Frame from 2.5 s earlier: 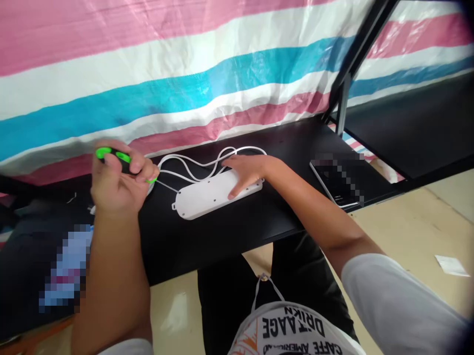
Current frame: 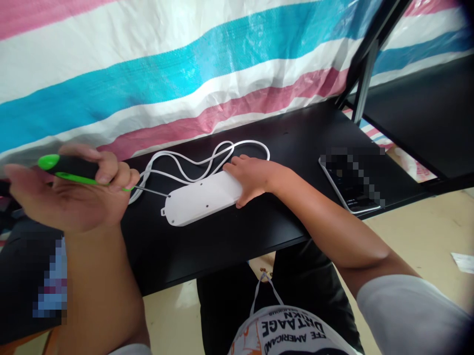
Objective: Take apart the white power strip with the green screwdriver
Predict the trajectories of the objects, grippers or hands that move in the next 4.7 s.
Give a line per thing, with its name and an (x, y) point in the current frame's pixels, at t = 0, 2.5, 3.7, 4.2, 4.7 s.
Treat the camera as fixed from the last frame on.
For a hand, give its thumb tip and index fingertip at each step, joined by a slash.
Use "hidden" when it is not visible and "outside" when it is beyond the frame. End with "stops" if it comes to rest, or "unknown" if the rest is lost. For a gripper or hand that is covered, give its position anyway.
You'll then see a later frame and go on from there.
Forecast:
white power strip with cord: (210, 195) (210, 196) (223, 192) stops
left hand: outside/(85, 158) (34, 155)/(77, 159) (30, 148)/(85, 153) (71, 155)/(88, 153) (59, 144)/(92, 149)

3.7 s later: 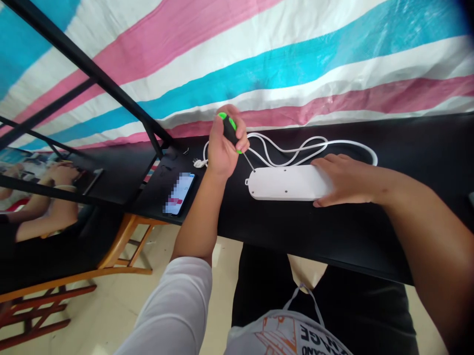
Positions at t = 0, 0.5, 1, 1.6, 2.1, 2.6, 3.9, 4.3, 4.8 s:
green and black screwdriver: (234, 137) (231, 133) (227, 134) (239, 134) (226, 132) (238, 136) (247, 144) (248, 148) (247, 144)
white power strip with cord: (299, 182) (299, 183) (299, 182) (297, 181) (298, 181) (298, 182) (293, 172) stops
left hand: (217, 105)/(237, 116) (237, 115)/(236, 116) (229, 106)/(236, 114) (247, 121)/(230, 107) (230, 108)/(221, 100) (249, 121)/(246, 106) (244, 143)/(239, 126) (234, 127)/(244, 131) (230, 125)/(252, 130)
right hand: (315, 202)/(311, 172) (316, 202)/(313, 175) (315, 201)/(313, 173) (315, 201)/(311, 170) (315, 201)/(311, 169) (316, 201)/(312, 170) (317, 194)/(316, 163) stops

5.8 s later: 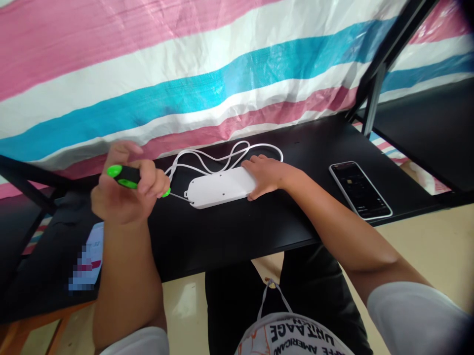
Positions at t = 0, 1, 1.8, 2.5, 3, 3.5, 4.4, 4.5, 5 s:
green and black screwdriver: (141, 181) (159, 181) (132, 179) (136, 178) (133, 180) (125, 176) (171, 203) (158, 223) (158, 223)
left hand: (97, 173)/(142, 154) (154, 173)/(160, 157) (130, 150)/(97, 154) (131, 160)/(131, 149) (156, 163)/(131, 156) (117, 148)/(97, 149) (194, 176)/(190, 167) (203, 189)/(203, 167) (206, 210)/(208, 180)
right hand: (250, 200)/(243, 170) (251, 199)/(243, 171) (251, 200)/(244, 172) (250, 199)/(244, 172) (250, 199)/(243, 172) (251, 200)/(244, 172) (257, 198)/(245, 170) (264, 196)/(251, 171) (264, 194)/(253, 169)

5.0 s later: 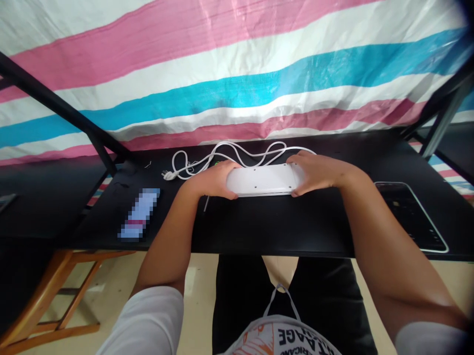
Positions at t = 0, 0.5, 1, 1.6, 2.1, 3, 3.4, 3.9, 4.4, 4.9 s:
green and black screwdriver: (207, 196) (207, 196) (207, 196) (207, 196) (207, 196) (207, 196) (207, 196) (211, 183) (224, 154) (317, 109)
left hand: (236, 198)/(242, 172) (237, 198)/(242, 172) (237, 198)/(242, 171) (237, 198)/(243, 171) (238, 199)/(244, 170) (238, 196)/(243, 170) (239, 197)/(242, 169) (223, 174)/(212, 177) (218, 134)/(215, 140) (271, 178)/(264, 152)
right hand: (294, 195)/(286, 169) (294, 196)/(284, 167) (296, 194)/(284, 166) (295, 194)/(282, 166) (297, 193)/(284, 163) (295, 190)/(285, 162) (294, 190)/(286, 162) (296, 191)/(285, 163) (288, 145)/(278, 155) (311, 124)/(303, 135)

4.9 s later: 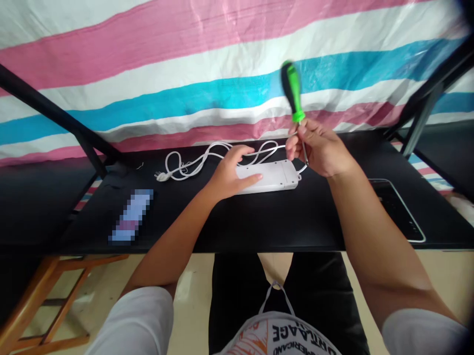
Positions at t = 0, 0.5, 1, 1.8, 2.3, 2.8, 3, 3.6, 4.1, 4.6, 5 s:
green and black screwdriver: (297, 111) (339, 101) (323, 116) (327, 123) (325, 123) (325, 127) (313, 131) (314, 132) (312, 134) (309, 132) (336, 128)
left hand: (263, 177)/(256, 152) (286, 189)/(290, 161) (285, 190)/(295, 165) (284, 191)/(296, 156) (288, 199)/(299, 166) (290, 201)/(304, 163) (291, 201)/(302, 167) (290, 201)/(302, 162) (292, 201)/(303, 169) (291, 201)/(303, 167) (291, 201)/(304, 161)
right hand: (298, 125)/(292, 135) (329, 96)/(306, 114) (318, 105)/(299, 128) (325, 108)/(300, 125) (323, 112)/(305, 136) (315, 113)/(305, 112) (305, 122)/(296, 112) (331, 106)/(310, 117) (324, 110)/(319, 121) (322, 107)/(305, 120) (353, 94)/(344, 113)

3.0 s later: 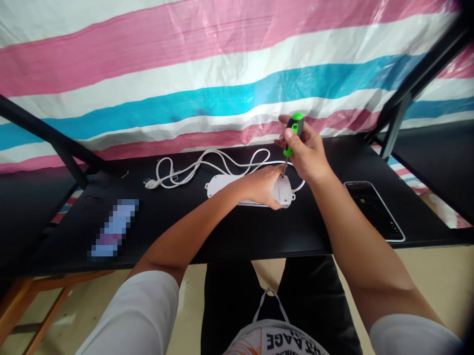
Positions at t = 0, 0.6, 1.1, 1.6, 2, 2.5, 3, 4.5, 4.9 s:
green and black screwdriver: (291, 141) (293, 143) (292, 144) (291, 141) (316, 137) (300, 169) (296, 168) hidden (241, 114)
white power strip with cord: (249, 189) (249, 189) (249, 189) (249, 189) (249, 189) (248, 188) (247, 186) (257, 184) (255, 185)
left hand: (279, 207)/(289, 172) (279, 207)/(289, 167) (280, 207)/(290, 175) (279, 207)/(291, 172) (280, 207)/(291, 167) (279, 203)/(289, 165) (276, 200)/(283, 156) (238, 204)/(235, 163) (242, 204)/(228, 155)
right hand: (287, 131)/(280, 120) (309, 116)/(292, 125) (303, 120)/(300, 130) (301, 117)/(288, 128) (328, 105)/(323, 122) (280, 162)/(285, 167) (279, 168)/(283, 164) unknown

